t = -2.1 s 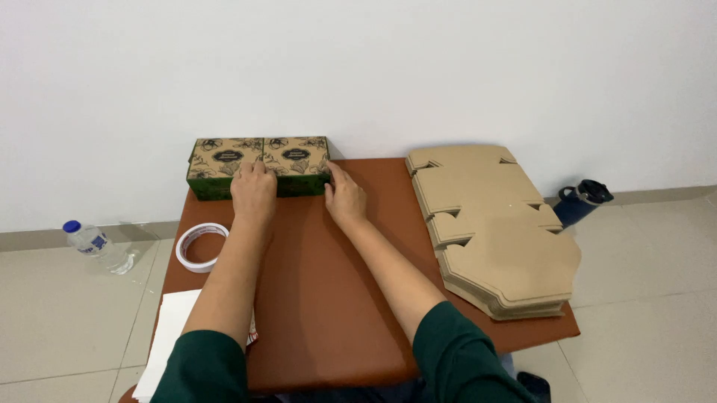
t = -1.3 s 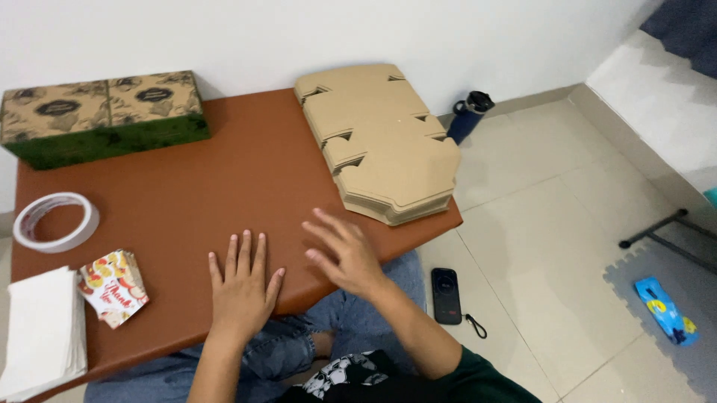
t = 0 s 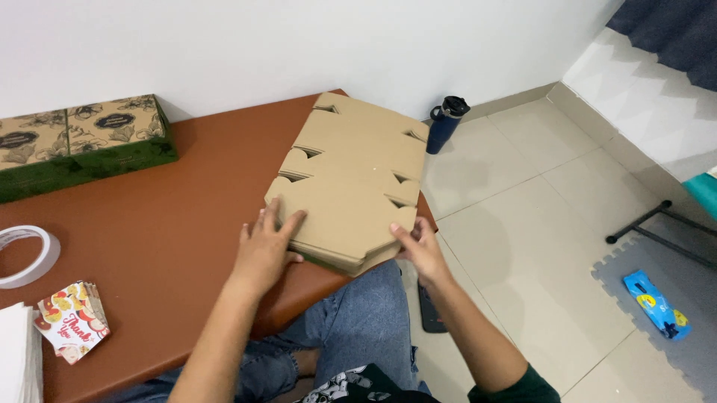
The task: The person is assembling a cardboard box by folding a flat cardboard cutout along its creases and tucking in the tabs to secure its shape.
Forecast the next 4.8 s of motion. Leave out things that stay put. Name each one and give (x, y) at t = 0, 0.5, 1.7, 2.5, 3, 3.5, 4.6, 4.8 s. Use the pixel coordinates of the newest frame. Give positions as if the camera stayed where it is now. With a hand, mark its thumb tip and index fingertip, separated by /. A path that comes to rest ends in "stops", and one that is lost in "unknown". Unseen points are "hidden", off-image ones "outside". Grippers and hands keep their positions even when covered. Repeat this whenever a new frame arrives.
stack of flat cardboard box cutouts: (353, 181) (351, 214) (356, 203) (365, 185) (362, 185) (353, 184) (362, 177) (362, 177)
left hand: (299, 260)/(304, 211) (233, 211)/(262, 193) (262, 210)/(245, 166) (275, 101)/(277, 97) (272, 125)/(267, 121) (301, 176)/(274, 172) (365, 257)/(361, 227) (368, 248)/(367, 225)
right hand: (393, 223)/(401, 219) (315, 300)/(328, 279) (413, 253)/(413, 251) (399, 250)/(397, 249) (382, 252)/(385, 254) (435, 196)/(433, 196) (408, 239)/(396, 219) (417, 225)/(404, 218)

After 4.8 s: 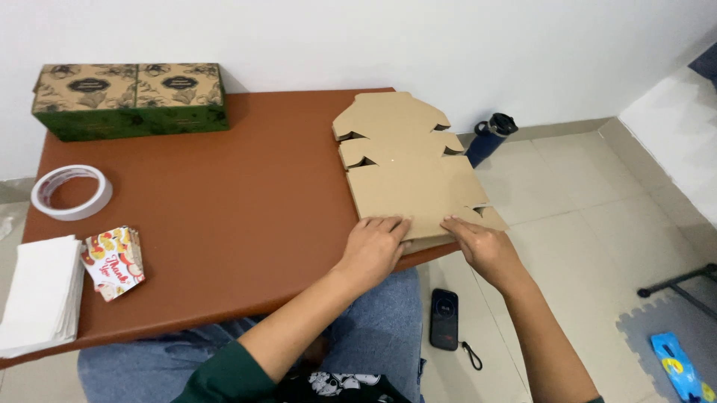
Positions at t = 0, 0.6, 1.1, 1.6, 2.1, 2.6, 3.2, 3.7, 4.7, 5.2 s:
cardboard box cutout with green printed side: (409, 170) (295, 226) (256, 240) (259, 237) (262, 236) (240, 233) (255, 227) (262, 225) (251, 222) (259, 263)
left hand: (406, 245)/(410, 223) (255, 325)/(271, 287) (212, 301)/(194, 287) (233, 321)/(236, 281) (209, 334)/(227, 281) (177, 268)/(167, 272) (194, 249)/(191, 229) (195, 247)/(186, 215) (181, 247)/(196, 229) (186, 311)/(210, 294)
right hand: (459, 233)/(447, 223) (346, 292)/(335, 280) (286, 272)/(279, 265) (237, 332)/(237, 283) (324, 299)/(301, 274) (322, 235)/(317, 228) (265, 231)/(282, 202) (240, 248)/(240, 214) (315, 207)/(294, 193) (347, 269)/(303, 261)

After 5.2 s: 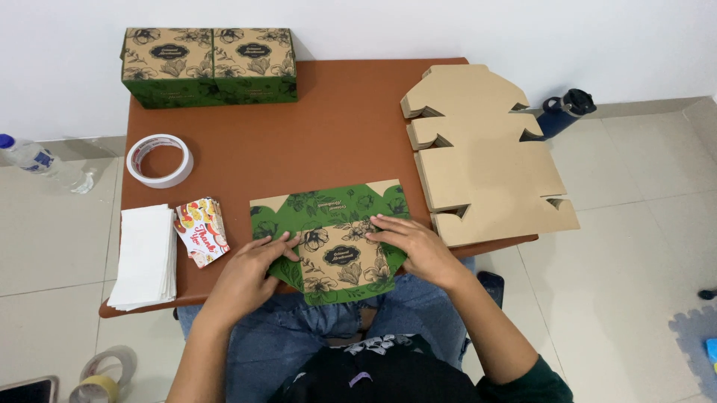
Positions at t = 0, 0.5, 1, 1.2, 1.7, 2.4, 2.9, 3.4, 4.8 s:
cardboard box cutout with green printed side: (334, 237) (330, 210) (329, 210) (327, 210) (323, 210) (329, 210) (337, 210) (335, 211) (331, 207)
left hand: (271, 276)/(292, 264) (282, 207)/(266, 193) (286, 210)/(266, 197) (285, 209)/(268, 199) (284, 202)/(264, 167) (307, 192)/(309, 168) (306, 198)/(293, 173) (311, 198)/(294, 175) (351, 227)/(323, 166)
right hand: (414, 248)/(374, 238) (368, 196)/(381, 177) (348, 210)/(359, 180) (299, 230)/(312, 191) (357, 185)/(353, 165) (358, 182)/(339, 162) (318, 200)/(297, 169) (370, 196)/(388, 165) (337, 198)/(348, 167)

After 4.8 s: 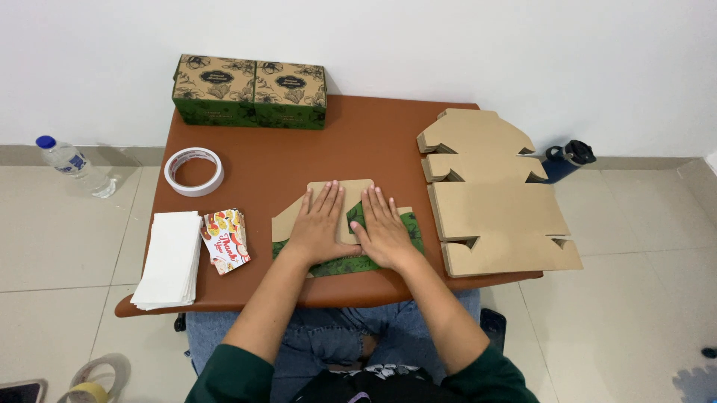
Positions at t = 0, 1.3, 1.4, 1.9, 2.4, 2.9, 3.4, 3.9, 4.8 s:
cardboard box cutout with green printed side: (346, 229) (344, 233) (344, 233) (346, 234) (322, 219) (306, 225) (311, 223) (310, 223) (311, 229)
left hand: (364, 250)/(341, 191) (346, 229)/(325, 201) (344, 214)/(325, 187) (330, 192)/(323, 187) (267, 139)/(263, 135) (204, 239)/(193, 237) (184, 232)/(174, 231) (356, 306)/(356, 252) (359, 321)/(360, 261)
right hand: (353, 221)/(365, 193) (354, 237)/(363, 205) (354, 237)/(363, 205) (352, 244)/(359, 209) (327, 308)/(326, 264) (345, 278)/(340, 238) (413, 252)/(403, 242) (395, 297)/(393, 254) (407, 249)/(409, 225)

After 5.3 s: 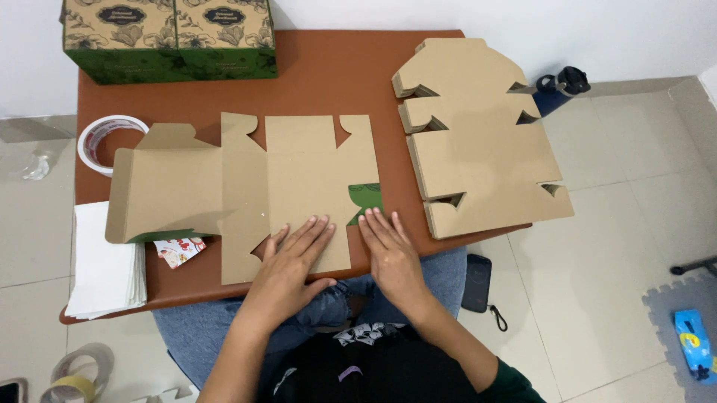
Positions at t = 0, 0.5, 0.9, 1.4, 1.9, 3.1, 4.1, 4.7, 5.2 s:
cardboard box cutout with green printed side: (274, 196) (278, 199) (277, 203) (276, 182) (274, 176) (275, 174) (283, 171) (286, 185) (288, 164)
left hand: (331, 285)/(333, 228) (310, 291)/(309, 231) (305, 291)/(313, 240) (292, 240)/(308, 226) (305, 195)/(292, 171) (318, 258)/(282, 214) (213, 266)/(178, 245) (189, 212)/(181, 228) (170, 135)/(168, 141)
right hand: (373, 240)/(359, 219) (349, 282)/(342, 230) (343, 282)/(343, 233) (357, 227)/(355, 223) (362, 196)/(353, 181) (307, 233)/(306, 197) (411, 199)/(404, 192) (403, 211)/(403, 206) (379, 238)/(373, 224)

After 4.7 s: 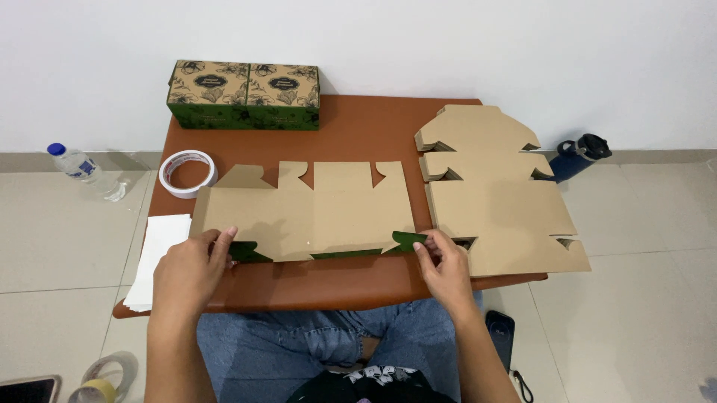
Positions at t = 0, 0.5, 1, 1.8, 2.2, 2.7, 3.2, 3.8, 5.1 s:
cardboard box cutout with green printed side: (314, 215) (317, 196) (317, 206) (330, 216) (326, 218) (351, 219) (352, 215) (349, 226) (349, 229)
left hand: (233, 231)/(224, 246) (228, 169)/(225, 174) (269, 225)/(231, 205) (353, 282)/(326, 238) (352, 284)/(326, 240) (360, 281)/(345, 234) (369, 284)/(350, 230) (367, 304)/(348, 245) (367, 308)/(362, 257)
right hand: (416, 245)/(417, 241) (394, 268)/(388, 254) (336, 307)/(341, 276) (394, 282)/(421, 262) (381, 299)/(397, 268) (413, 296)/(414, 268) (361, 315)/(372, 274) (407, 300)/(421, 278) (377, 236)/(395, 215)

